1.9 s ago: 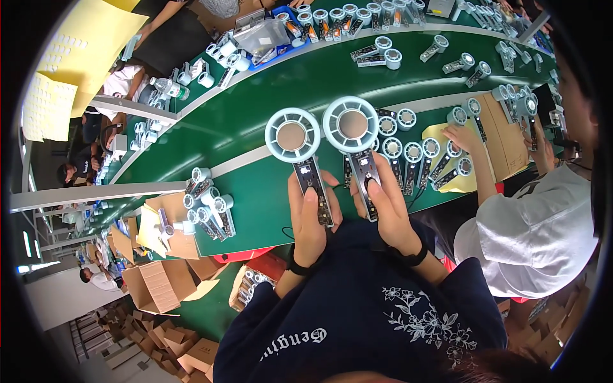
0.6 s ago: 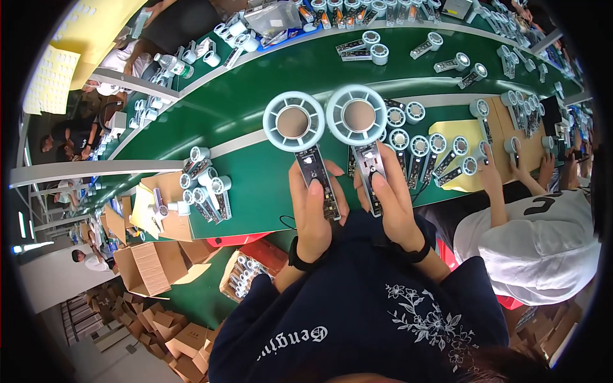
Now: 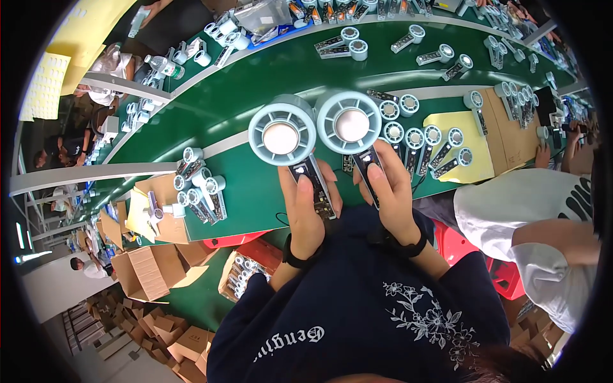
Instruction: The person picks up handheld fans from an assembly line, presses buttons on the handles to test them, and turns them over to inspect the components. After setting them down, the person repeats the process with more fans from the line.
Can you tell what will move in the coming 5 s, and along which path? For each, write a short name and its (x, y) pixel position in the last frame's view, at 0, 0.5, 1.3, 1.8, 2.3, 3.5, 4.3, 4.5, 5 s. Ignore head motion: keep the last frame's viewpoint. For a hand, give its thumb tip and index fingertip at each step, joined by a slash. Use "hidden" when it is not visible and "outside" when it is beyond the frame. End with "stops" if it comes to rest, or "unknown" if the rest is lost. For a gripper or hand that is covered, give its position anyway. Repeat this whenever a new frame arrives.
light blue handheld fan: (293, 155) (299, 155) (302, 153) (304, 148) (299, 143) (300, 144) (300, 151) stops
left hand: (300, 177)/(305, 147) (308, 176)/(300, 141) (312, 174)/(310, 146) (310, 168)/(319, 142) (310, 167)/(312, 141) (311, 166)/(312, 142) (311, 170)/(306, 143) (313, 170)/(307, 142) (312, 168)/(311, 142)

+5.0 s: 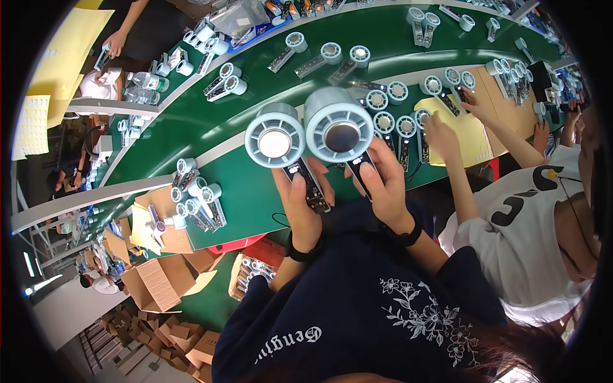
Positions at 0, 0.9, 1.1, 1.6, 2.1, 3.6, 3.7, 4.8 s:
light blue handheld fan: (285, 156) (357, 133) (405, 137) (368, 148) hidden hidden hidden (372, 145)
light blue handheld fan: (346, 140) (392, 152) (427, 148) (426, 131) stops
light blue handheld fan: (351, 62) (351, 62) (351, 62) (351, 62) (266, 78) (246, 88) (247, 87) (264, 180)
light blue handheld fan: (321, 58) (321, 58) (321, 58) (321, 58) (321, 58) (321, 58) (321, 58) (247, 151)
light blue handheld fan: (288, 50) (288, 50) (288, 50) (288, 50) (288, 50) (288, 50) (288, 50) (235, 168)
left hand: (295, 175)/(293, 146) (373, 158)/(365, 158) (412, 158)/(397, 153) (373, 155)/(378, 146) (199, 132)/(189, 126) (235, 112)/(225, 102) (233, 111)/(222, 100) (261, 195)/(250, 192)
right hand: (359, 165)/(353, 136) (399, 175)/(394, 168) (425, 163)/(422, 162) (419, 142)/(417, 135) (299, 89)/(301, 91) (263, 105)/(267, 106) (262, 105)/(266, 106) (263, 192)/(276, 185)

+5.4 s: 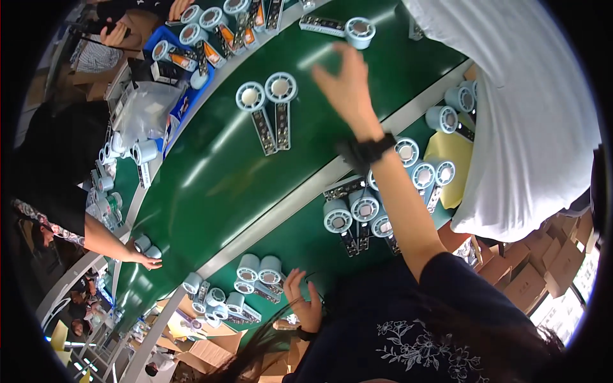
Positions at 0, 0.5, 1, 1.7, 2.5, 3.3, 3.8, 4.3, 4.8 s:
light blue handheld fan: (341, 30) (325, 120) (309, 210) (285, 284) outside outside outside outside outside
light blue handheld fan: hidden (418, 22) (418, 22) (300, 179) outside outside outside outside outside
left hand: (308, 285)/(301, 275) (303, 274)/(293, 264) (308, 225)/(323, 208) (290, 296)/(294, 268) outside/(282, 375) outside/(306, 373) outside/(326, 377) outside/(344, 379) outside/(346, 376)
right hand: (317, 68)/(334, 49) (342, 104)/(330, 78) (381, 66)/(351, 49) (322, 201)/(308, 194) outside/(314, 373) (363, 378)/(347, 368) (369, 374)/(356, 367) (374, 371)/(356, 361) (376, 377)/(353, 361)

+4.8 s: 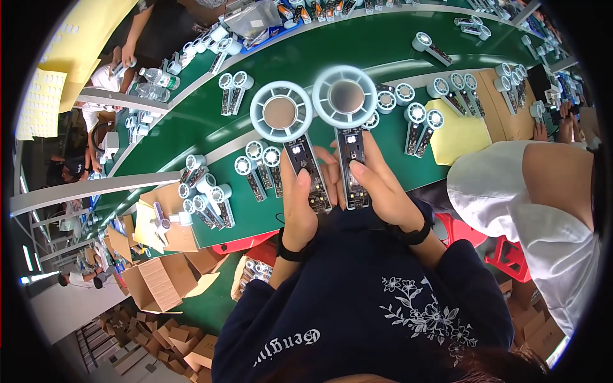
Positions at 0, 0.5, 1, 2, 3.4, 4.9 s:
light blue handheld fan: (274, 167) (274, 167) (274, 167) (274, 167) (274, 167) (287, 166)
light blue handheld fan: (289, 138) (287, 142) (288, 154) (295, 152) (382, 147) (384, 150)
light blue handheld fan: (349, 124) (342, 127) (345, 137) (354, 135) (401, 144) (399, 140)
light blue handheld fan: (430, 47) (430, 47) (430, 47) (430, 47) (430, 47) (291, 140)
left hand: (303, 167)/(322, 152) (307, 168)/(306, 136) (303, 172)/(308, 148) (309, 175)/(321, 157) (391, 161)/(383, 160) (301, 183)/(292, 181)
right hand: (354, 165)/(334, 140) (351, 167)/(338, 141) (350, 164)/(343, 143) (355, 168)/(352, 133) (391, 160)/(398, 162) (328, 153)/(316, 160)

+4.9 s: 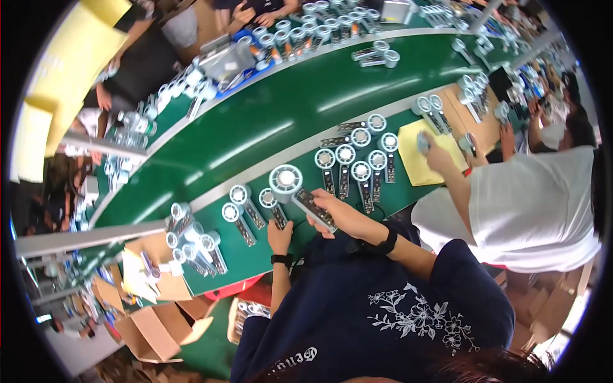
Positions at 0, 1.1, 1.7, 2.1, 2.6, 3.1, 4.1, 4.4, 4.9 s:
light blue handheld fan: (273, 206) (297, 182) (269, 196) (273, 190) (276, 161) (278, 144) (294, 191) (286, 209) (295, 210)
light blue handheld fan: (299, 194) (337, 173) (311, 186) (320, 177) (320, 135) (314, 109) (341, 177) (340, 184) (338, 194)
left hand: (288, 221)/(279, 219) (295, 202)/(299, 189) (278, 223)/(266, 203) (285, 215)/(273, 193) (283, 184)/(279, 170) (281, 164)/(279, 158) (308, 217)/(294, 189) (301, 233)/(291, 200) (310, 234)/(299, 207)
right hand: (317, 193)/(306, 201) (360, 183)/(342, 176) (336, 194)/(318, 186) (338, 199)/(322, 179) (332, 177)/(323, 160) (324, 159)/(317, 149) (350, 207)/(338, 183) unknown

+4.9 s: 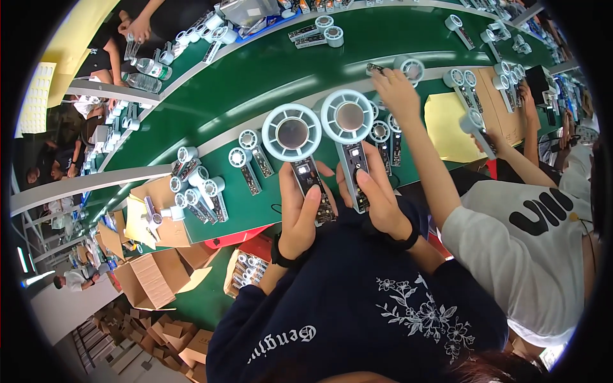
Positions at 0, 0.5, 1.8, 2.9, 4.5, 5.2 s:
light blue handheld fan: (300, 156) (291, 159) (298, 140) (385, 101) hidden hidden
light blue handheld fan: (254, 149) (254, 149) (254, 149) (254, 149) (259, 137) (247, 154)
light blue handheld fan: (351, 142) (347, 143) (351, 133) (413, 131) hidden hidden
light blue handheld fan: (458, 30) (458, 30) (458, 30) (458, 30) (347, 65) (334, 116)
left hand: (314, 185)/(305, 154) (302, 176)/(300, 154) (306, 153)/(305, 139) (369, 104)/(375, 95) (273, 150)/(274, 150) (263, 187)/(263, 155)
right hand: (360, 172)/(347, 143) (355, 164)/(348, 142) (362, 155)/(357, 133) (415, 134)/(420, 131) (364, 77)/(341, 80) (346, 161)/(327, 127)

